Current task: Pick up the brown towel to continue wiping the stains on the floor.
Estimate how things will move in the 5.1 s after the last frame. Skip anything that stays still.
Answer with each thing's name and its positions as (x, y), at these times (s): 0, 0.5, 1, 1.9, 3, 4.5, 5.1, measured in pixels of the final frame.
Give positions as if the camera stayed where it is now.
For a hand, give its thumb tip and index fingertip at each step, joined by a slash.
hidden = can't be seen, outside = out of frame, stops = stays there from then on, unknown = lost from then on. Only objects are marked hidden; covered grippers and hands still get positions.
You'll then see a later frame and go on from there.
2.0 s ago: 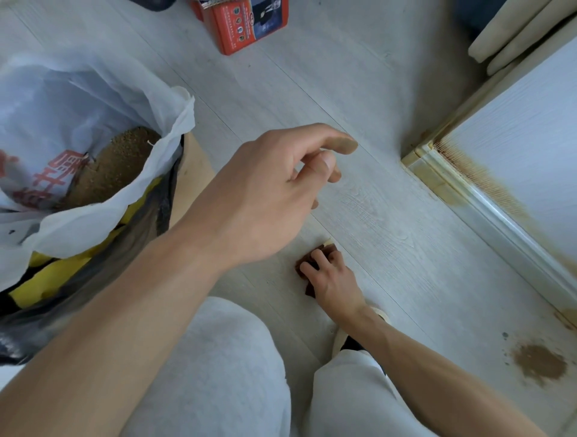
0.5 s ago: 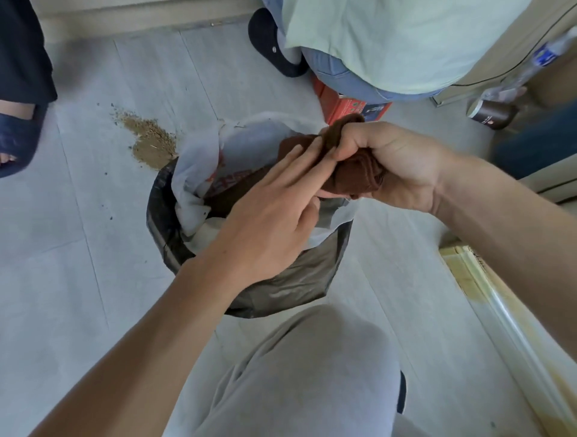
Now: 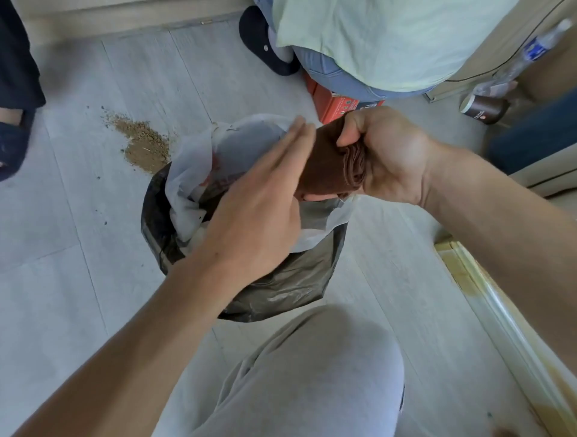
brown towel: (330, 162) (349, 166) outside (427, 366) (393, 336) (391, 321) (345, 344)
left hand: (277, 192)/(298, 136) (281, 183)/(321, 143) outside (438, 367)/(433, 347) (370, 356)/(367, 341) (362, 336)/(383, 323) (326, 333)/(335, 320)
right hand: (343, 151)/(306, 146) (377, 160)/(331, 150) outside/(559, 333) (456, 358)/(440, 353) (414, 369)/(407, 366) (414, 322)/(416, 333) (355, 353)/(359, 344)

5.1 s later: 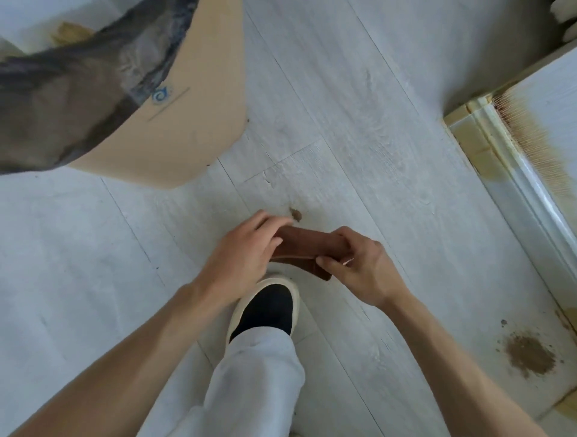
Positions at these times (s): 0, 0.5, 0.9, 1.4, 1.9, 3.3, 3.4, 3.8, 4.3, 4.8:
brown towel: (307, 249) (300, 214) (332, 215) (345, 220) (360, 198) (327, 96) (296, 71) (271, 128) (328, 140) (418, 196)
left hand: (278, 236)/(291, 219) (269, 206)/(281, 196) (308, 218)/(315, 203) (330, 235)/(332, 212) (357, 245)/(362, 220) (227, 222)/(237, 210) (234, 200)/(241, 179) (214, 170)/(212, 138) (230, 183)/(242, 157) (249, 193)/(262, 169)
right hand: (321, 259)/(327, 248) (320, 216)/(330, 217) (352, 224)/(358, 216) (372, 205)/(369, 194) (363, 198)/(373, 174) (334, 69)/(322, 68) (300, 54)/(288, 51) (266, 146)/(258, 142) (326, 124)/(314, 126) (447, 172)/(433, 173)

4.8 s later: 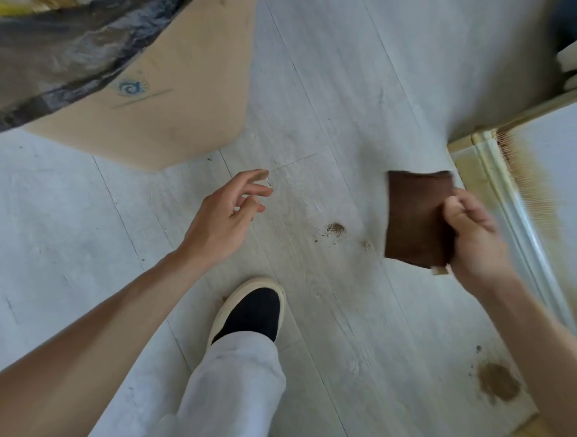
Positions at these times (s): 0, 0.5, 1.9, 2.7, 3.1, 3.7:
brown towel: (418, 219) (341, 228) (400, 230) (309, 249) (360, 195) (357, 265)
left hand: (252, 195)/(268, 172) (247, 197)/(265, 175) (247, 202)/(267, 181) (258, 203)/(277, 184) (253, 193)/(272, 174) (250, 188)/(270, 167)
right hand: (449, 200)/(436, 199) (347, 216)/(343, 209) (415, 208)/(407, 203) (302, 275)/(299, 235) (332, 209)/(360, 178) (336, 282)/(351, 251)

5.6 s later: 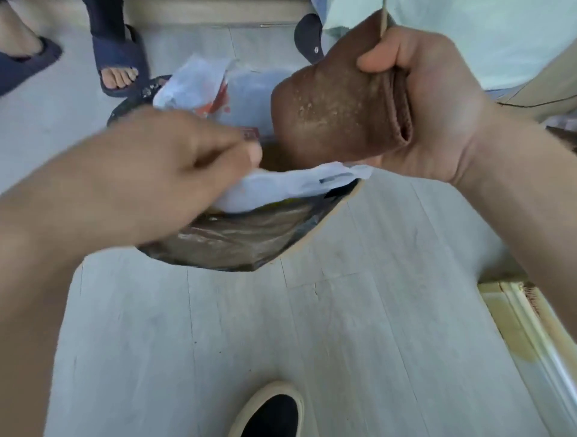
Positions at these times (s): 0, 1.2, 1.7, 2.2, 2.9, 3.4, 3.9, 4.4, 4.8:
brown towel: (341, 106) (332, 103) (384, 109) (525, 377) (332, 316) (358, 431) outside outside outside
beige trash bin with plastic liners: (239, 185) (239, 185) (239, 185) (239, 185) (239, 185) (239, 185) (229, 163) (341, 241) (505, 330)
left hand: (264, 135)/(255, 165) (286, 92)/(271, 127) unknown
right hand: (362, 70)/(327, 77) (350, 73)/(305, 81) (451, 63)/(420, 58) (552, 406)/(530, 355) (328, 341)/(315, 316) outside/(345, 436) outside/(500, 423) outside outside

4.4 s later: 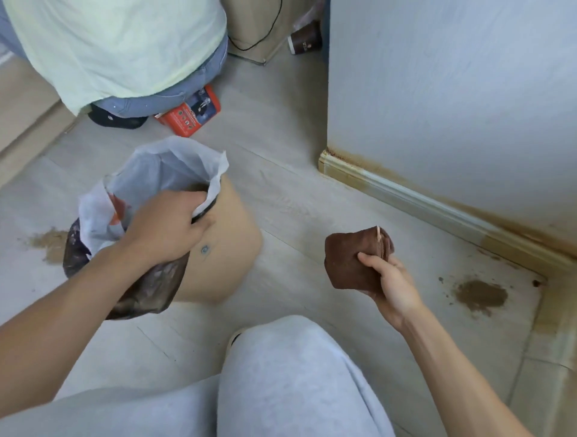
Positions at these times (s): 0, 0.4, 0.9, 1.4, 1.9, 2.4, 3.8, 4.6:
brown towel: (357, 259) (405, 263) (424, 306) (452, 330) (529, 293) (518, 302) (452, 259) (441, 275)
beige trash bin with plastic liners: (167, 230) (230, 205) (287, 213) stops
left hand: (213, 214)/(199, 220) (349, 200)/(348, 166) (437, 285)/(432, 282) (433, 297)/(434, 294) (406, 286)/(412, 286) (390, 275)/(397, 277) (382, 273)/(389, 274) (383, 273)/(390, 274)
right hand: (359, 259)/(357, 250) (410, 259)/(404, 259) (456, 280)/(436, 280) (454, 316)/(451, 314) (537, 296)/(548, 285) (528, 297)/(526, 280) (474, 264)/(449, 250) (457, 272)/(434, 267)

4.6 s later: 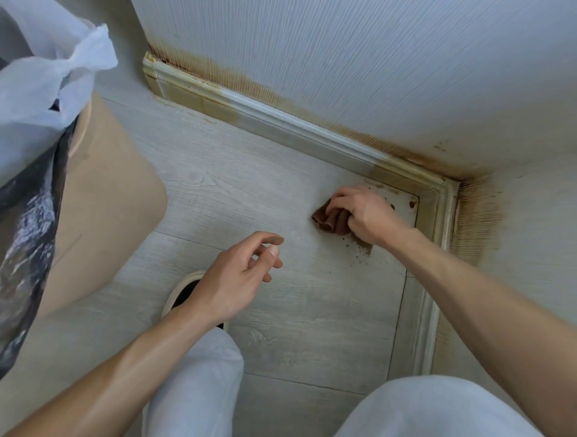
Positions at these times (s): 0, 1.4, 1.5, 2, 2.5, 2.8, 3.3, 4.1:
brown towel: (335, 219) (300, 254) (320, 227) (319, 234) (397, 235) (372, 220) (377, 206) (371, 240)
left hand: (275, 244)/(284, 241) (273, 256)/(281, 249) (272, 255)/(279, 250) (277, 255)/(284, 250) (275, 256)/(283, 252) (274, 260)/(283, 254) (271, 261)/(280, 255) (280, 259)/(290, 253)
right hand: (351, 212)/(328, 211) (311, 257)/(299, 233) (330, 230)/(324, 212) (327, 229)/(320, 209) (404, 220)/(400, 220) (372, 204)/(369, 205) (380, 201)/(374, 189) (381, 228)/(379, 225)

